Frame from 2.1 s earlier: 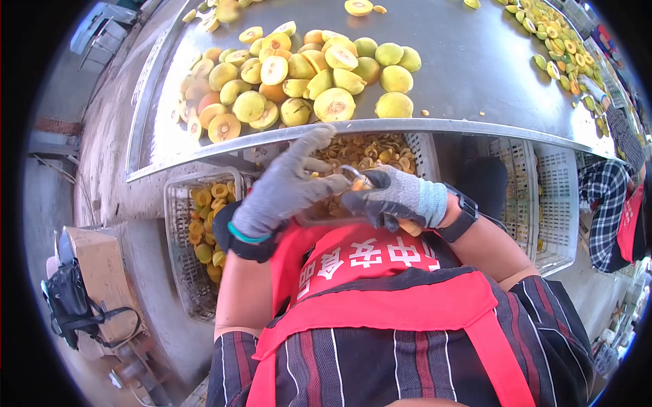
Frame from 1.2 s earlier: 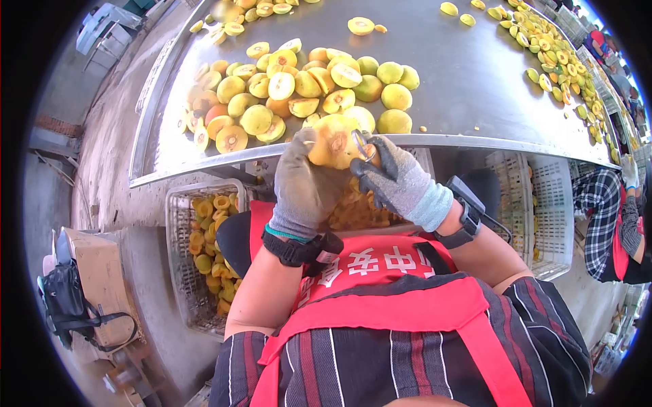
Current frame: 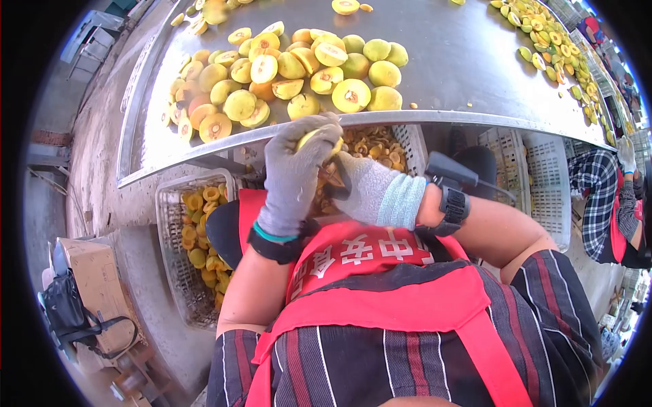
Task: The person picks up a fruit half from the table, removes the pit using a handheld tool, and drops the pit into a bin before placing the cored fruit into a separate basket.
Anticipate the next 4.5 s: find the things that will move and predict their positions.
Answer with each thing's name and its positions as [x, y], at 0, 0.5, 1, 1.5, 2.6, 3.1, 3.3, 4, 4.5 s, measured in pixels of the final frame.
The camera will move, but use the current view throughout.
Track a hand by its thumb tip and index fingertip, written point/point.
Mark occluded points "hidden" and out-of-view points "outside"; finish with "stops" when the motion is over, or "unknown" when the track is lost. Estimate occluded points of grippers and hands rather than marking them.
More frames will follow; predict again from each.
wooden-handled pitting tool: [346, 183] [363, 195] [375, 185] [387, 186] [356, 166] [368, 197] [364, 198] [367, 200] [380, 190]
yellow peach half: [320, 144] [328, 147] [226, 160] hidden hidden hidden hidden hidden hidden
yellow peach half: [303, 107] [303, 107] [303, 107] [305, 103] [315, 149] [331, 162] [333, 163] [337, 152] [257, 154]
left hand: [325, 132]/[333, 123] [322, 125]/[335, 113] [195, 153]/[218, 126] [308, 110]/[286, 98] [283, 130]/[319, 120] [328, 137]/[343, 152] [336, 139]/[345, 152] [328, 122]/[346, 136] [224, 133]/[267, 123]
right hand: [326, 188]/[323, 170] [325, 192]/[337, 204] [357, 159]/[356, 191] [374, 155]/[368, 193] [340, 173]/[342, 148] [339, 200]/[333, 189] [336, 198]/[336, 187] [333, 184]/[333, 199] [364, 163]/[361, 196]

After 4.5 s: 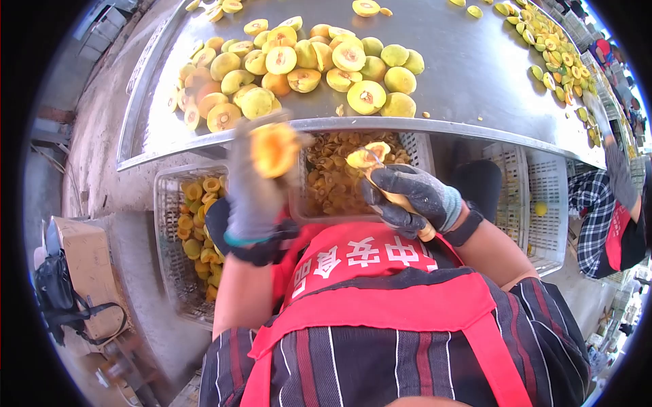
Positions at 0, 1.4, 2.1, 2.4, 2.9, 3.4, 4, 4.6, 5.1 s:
wooden-handled pitting tool: [395, 196] [345, 157] [361, 205] [370, 208] [366, 201] [399, 196] [414, 186] [404, 151] hidden
yellow peach half: [257, 103] [305, 146] [324, 169] [333, 163] [334, 149] [183, 208] hidden hidden hidden
yellow peach half: [272, 109] [272, 109] [272, 109] [272, 109] [272, 109] [272, 109] [273, 90] [321, 143] [291, 138]
left hand: [239, 123]/[284, 118] [277, 125]/[308, 118] [343, 161]/[348, 165] [331, 134]/[354, 141] [322, 131]/[341, 120] [176, 184]/[181, 172] [276, 95]/[269, 92] [305, 130]/[339, 126] [262, 124]/[306, 108]
right hand: [381, 169]/[375, 201] [331, 169]/[330, 134] [325, 207]/[329, 196] [341, 210]/[342, 209] [343, 170]/[342, 198] [382, 166]/[384, 202] [397, 165]/[387, 172] [412, 109]/[381, 122] unknown

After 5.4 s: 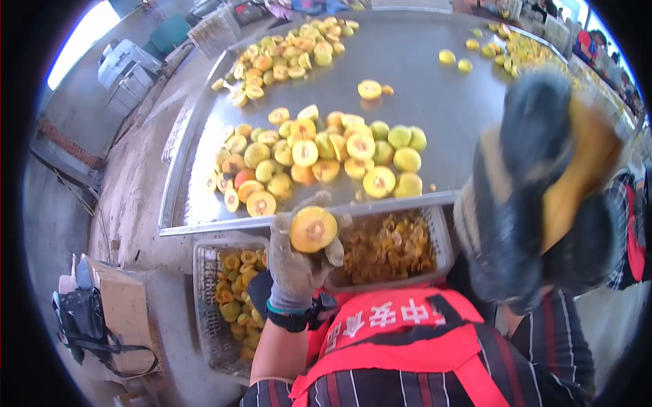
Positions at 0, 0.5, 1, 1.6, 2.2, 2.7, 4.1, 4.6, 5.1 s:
wooden-handled pitting tool: [579, 173] [378, 233] [376, 261] [397, 264] [425, 262] [417, 268] [362, 254] [365, 263] [371, 273]
yellow peach half: [313, 229] [341, 227] [354, 237] [365, 230] [254, 271] hidden hidden hidden hidden
yellow peach half: [261, 205] [261, 205] [261, 205] [261, 205] [261, 205] [267, 198] [344, 239] [347, 241] [350, 240]
left hand: [272, 215]/[321, 200] [319, 214]/[345, 195] [350, 218]/[365, 216] [352, 208]/[369, 204] [262, 263]/[254, 251] [274, 209]/[259, 196] [331, 233]/[344, 220] [351, 227]/[358, 228] [339, 221]/[349, 212]
right hand: [591, 148]/[542, 109] [365, 245]/[367, 211] [361, 263]/[357, 242] [373, 252]/[376, 268] [416, 274]/[400, 259] [392, 262]/[400, 267] [357, 268]/[360, 242] [353, 275]/[356, 258] [345, 275]/[346, 272]

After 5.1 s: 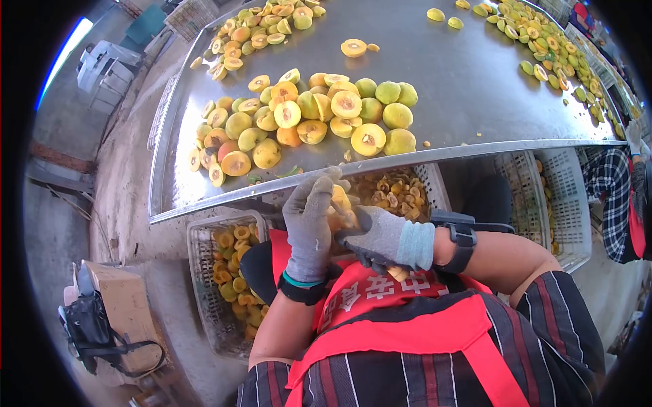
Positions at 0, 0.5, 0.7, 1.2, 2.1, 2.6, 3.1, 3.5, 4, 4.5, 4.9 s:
wooden-handled pitting tool: [365, 239] [361, 232] [362, 229] [363, 223] [370, 230] [371, 233] [375, 240] [370, 242] [370, 242] [381, 240] [370, 254]
yellow peach half: [338, 203] [340, 196] [339, 196] [349, 190] [347, 188] [350, 191] [353, 196] [344, 195] [339, 197] [352, 204] [348, 204]
left hand: [324, 183]/[336, 173] [327, 180]/[332, 168] [331, 172]/[341, 168] [336, 168]/[344, 163] [334, 164]/[343, 161] [333, 168]/[344, 165] [343, 175]/[349, 170] [321, 171]/[338, 166] [307, 177]/[331, 171] [331, 179]/[352, 180] [319, 175]/[355, 179]
right hand: [335, 242]/[337, 239] [339, 240]/[332, 226] [340, 233]/[339, 225] [343, 229]/[341, 219] [343, 234]/[350, 244] [350, 242]/[368, 246] [347, 240]/[355, 248] [345, 245]/[349, 248] [345, 247]/[353, 251] [358, 239]/[364, 245] [354, 266]/[360, 268]

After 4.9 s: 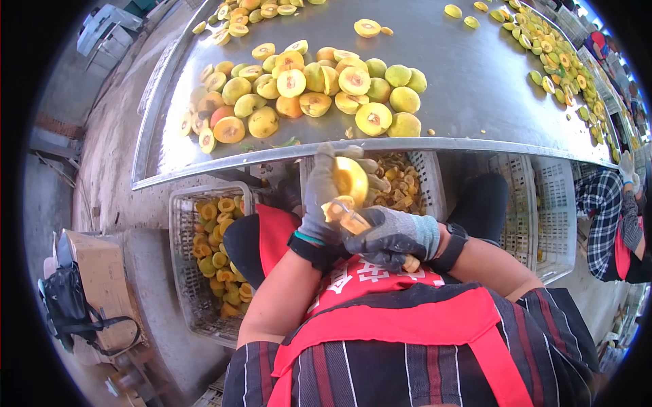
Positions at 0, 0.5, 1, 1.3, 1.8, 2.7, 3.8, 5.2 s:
wooden-handled pitting tool: [372, 236] [401, 205] [403, 215] [419, 214] [392, 190] [395, 222] [379, 224] [419, 220]
yellow peach half: [348, 181] [228, 201] hidden hidden hidden hidden hidden hidden
yellow peach half: [263, 122] [263, 122] [263, 122] [269, 117] [354, 148] [349, 181] [355, 184] [269, 186]
peach pit with flesh: [335, 209] [377, 174] [376, 192] [393, 187] [377, 150] [378, 177] hidden hidden
left hand: [323, 146]/[360, 155] [204, 189]/[222, 172] [224, 167]/[210, 149] [281, 126]/[264, 103] [350, 172]/[345, 119] [364, 188]/[351, 157] [356, 167]/[365, 155] [245, 171]/[260, 148]
right hand: [355, 247]/[359, 250] [378, 207]/[381, 209] [382, 192]/[380, 213] [399, 208]/[395, 211] [372, 183]/[370, 182] [371, 213]/[371, 226] [359, 221]/[355, 212] [399, 199]/[400, 229]

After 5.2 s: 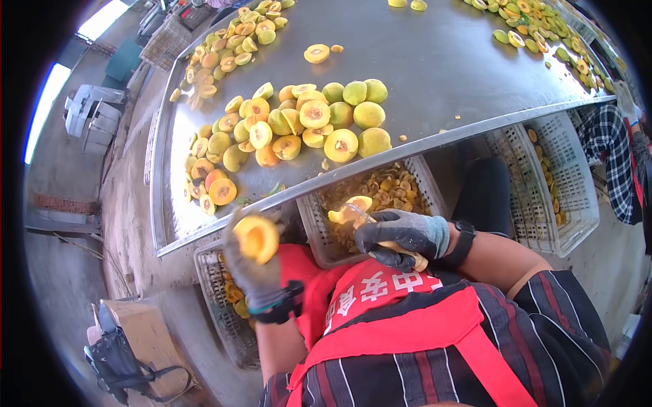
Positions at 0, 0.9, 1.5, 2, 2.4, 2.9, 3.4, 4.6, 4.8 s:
wooden-handled pitting tool: [387, 240] [405, 221] [372, 222] [371, 218] [375, 210] [392, 233] [390, 238] [361, 239] [357, 237]
yellow peach half: [340, 146] [342, 132] [326, 211] [328, 213] [330, 216] [341, 234] [342, 234] [327, 218] [331, 219]
peach pit with flesh: [350, 210] [386, 194] [354, 184] [355, 191] [360, 186] [356, 198] hidden hidden hidden
left hand: [231, 234]/[241, 210] [348, 147]/[337, 128] [313, 225]/[323, 190] [319, 221]/[328, 187] [319, 232]/[326, 188] [352, 253]/[345, 208] [352, 254]/[350, 210] [322, 209]/[327, 190] [334, 206]/[339, 192]
right hand: [360, 227]/[373, 252] [396, 204]/[386, 216] [361, 194]/[358, 227] [352, 222]/[355, 222] [359, 212]/[361, 217] [365, 211]/[370, 235] [361, 222]/[368, 237] [341, 249]/[331, 234] [346, 245]/[340, 236]

